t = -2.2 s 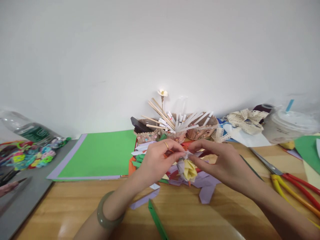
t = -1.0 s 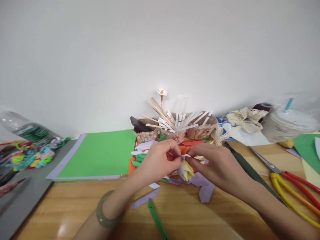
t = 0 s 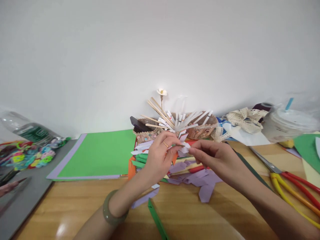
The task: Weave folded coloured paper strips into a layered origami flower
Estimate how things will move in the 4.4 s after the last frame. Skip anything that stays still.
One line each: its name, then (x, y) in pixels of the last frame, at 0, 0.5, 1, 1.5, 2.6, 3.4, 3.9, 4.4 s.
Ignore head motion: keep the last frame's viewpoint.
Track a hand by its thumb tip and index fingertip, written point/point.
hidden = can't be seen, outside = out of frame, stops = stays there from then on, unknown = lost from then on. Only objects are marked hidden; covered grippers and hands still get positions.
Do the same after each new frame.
layered origami paper flower: (183, 149) (180, 147) (180, 147) (176, 144) (187, 159) (186, 162) (186, 163) (187, 166)
left hand: (177, 145)/(183, 147) (173, 142)/(176, 144) (171, 139)/(173, 141) (170, 136)/(169, 137) (185, 150)/(186, 145) (185, 152)/(183, 151) (185, 155)/(185, 157) (185, 156)/(186, 157)
right hand: (188, 149)/(193, 160) (186, 150)/(195, 162) (189, 149)/(195, 163) (193, 149)/(199, 161) (192, 150)/(189, 145) (191, 152)/(191, 150) (190, 154)/(189, 155) (192, 156)/(192, 157)

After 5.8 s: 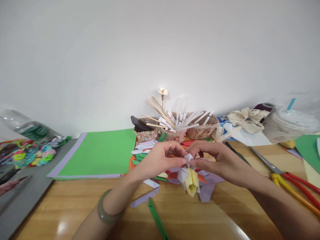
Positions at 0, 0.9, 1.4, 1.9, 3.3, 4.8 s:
layered origami paper flower: (190, 178) (189, 173) (187, 171) (185, 172) (188, 157) (187, 151)
left hand: (188, 162)/(185, 158) (188, 157)/(183, 154) (183, 155)/(186, 155) (186, 157)/(179, 157) (186, 153)/(185, 147) (182, 149)/(182, 151)
right hand: (190, 161)/(192, 164) (190, 156)/(190, 160) (193, 156)/(192, 159) (190, 156)/(188, 158) (196, 147)/(194, 154) (192, 145)/(197, 154)

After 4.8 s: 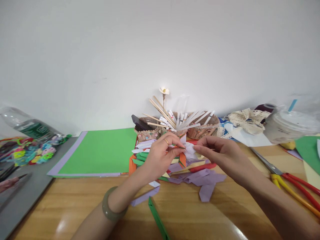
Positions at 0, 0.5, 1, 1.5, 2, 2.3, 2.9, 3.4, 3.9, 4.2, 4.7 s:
layered origami paper flower: (189, 151) (187, 150) (191, 155) (192, 166) (188, 158) (188, 158) (189, 163) (188, 163) (188, 169) (184, 167) (185, 171)
left hand: (183, 149)/(184, 150) (181, 144)/(181, 146) (179, 145)/(175, 145) (184, 152)/(182, 150) (188, 149)/(184, 145) (187, 149)/(181, 147) (188, 152)/(184, 148) (186, 151)/(190, 148) (189, 155)/(185, 145) (187, 154)/(181, 149) (186, 156)/(181, 152)
right hand: (193, 144)/(199, 154) (193, 144)/(198, 154) (209, 131)/(212, 143) (191, 149)/(190, 149) (193, 149)/(188, 144) (193, 148)/(191, 146) (191, 149)/(190, 148) (193, 151)/(192, 149) (190, 154)/(193, 155) (187, 153)/(191, 155) (188, 156)/(192, 160)

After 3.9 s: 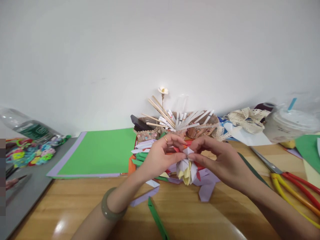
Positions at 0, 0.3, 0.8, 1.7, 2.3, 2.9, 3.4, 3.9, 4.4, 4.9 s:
layered origami paper flower: (186, 169) (183, 167) (184, 171) (181, 176) (181, 166) (183, 168) (183, 167) stops
left hand: (188, 155)/(184, 145) (186, 154)/(180, 149) (185, 156)/(180, 152) (185, 161)/(185, 158) (180, 154)/(181, 151) (184, 154)/(179, 151) (183, 153)/(178, 152) (181, 154)/(179, 152) (179, 156)/(178, 154) (180, 153)/(177, 152)
right hand: (189, 154)/(192, 155) (186, 153)/(190, 155) (187, 156)/(191, 160) (187, 160)/(189, 164) (186, 154)/(189, 158) (187, 155)/(188, 157) (186, 153)/(187, 157) (186, 155)/(186, 157) (185, 154)/(184, 157) (185, 153)/(183, 157)

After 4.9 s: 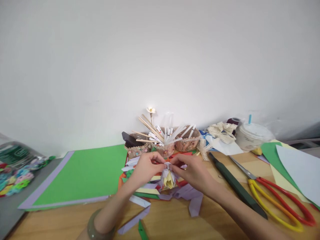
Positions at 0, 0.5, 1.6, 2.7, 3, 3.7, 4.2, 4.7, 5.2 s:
layered origami paper flower: (169, 178) (171, 176) (169, 164) (161, 152) (169, 154) (168, 152) (165, 152) (166, 155) (165, 157)
left hand: (167, 166)/(165, 165) (168, 159)/(168, 161) (167, 158)/(167, 160) (150, 153)/(153, 154) (155, 158)/(159, 159) (160, 162)/(167, 165) (157, 158)/(165, 161) (171, 163)/(160, 140) (170, 166)/(169, 147)
right hand: (171, 165)/(170, 170) (172, 164)/(171, 167) (171, 158)/(173, 167) (175, 156)/(180, 163) (180, 151)/(174, 140) (170, 159)/(173, 155) (169, 151)/(173, 156) (169, 152)/(174, 158) (168, 158)/(163, 158)

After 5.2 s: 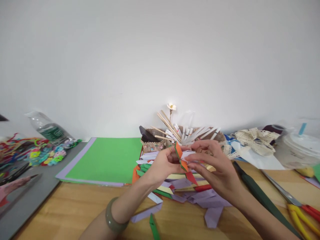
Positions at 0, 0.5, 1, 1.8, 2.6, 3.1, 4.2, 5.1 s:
layered origami paper flower: (186, 159) (187, 162) (184, 156) (188, 162) (200, 198) (200, 199) (196, 204) (196, 209)
left hand: (192, 170)/(189, 149) (190, 170)/(190, 152) (180, 161)/(181, 144) (184, 157)/(183, 154) (187, 202)/(189, 177) (202, 210)/(190, 174) (191, 208)/(198, 187) (190, 211)/(201, 192)
right hand: (189, 161)/(184, 160) (191, 167)/(186, 163) (194, 178)/(188, 136) (173, 174)/(176, 153) (188, 200)/(191, 201) (196, 222)/(190, 177) (204, 213)/(196, 203) (200, 218)/(199, 215)

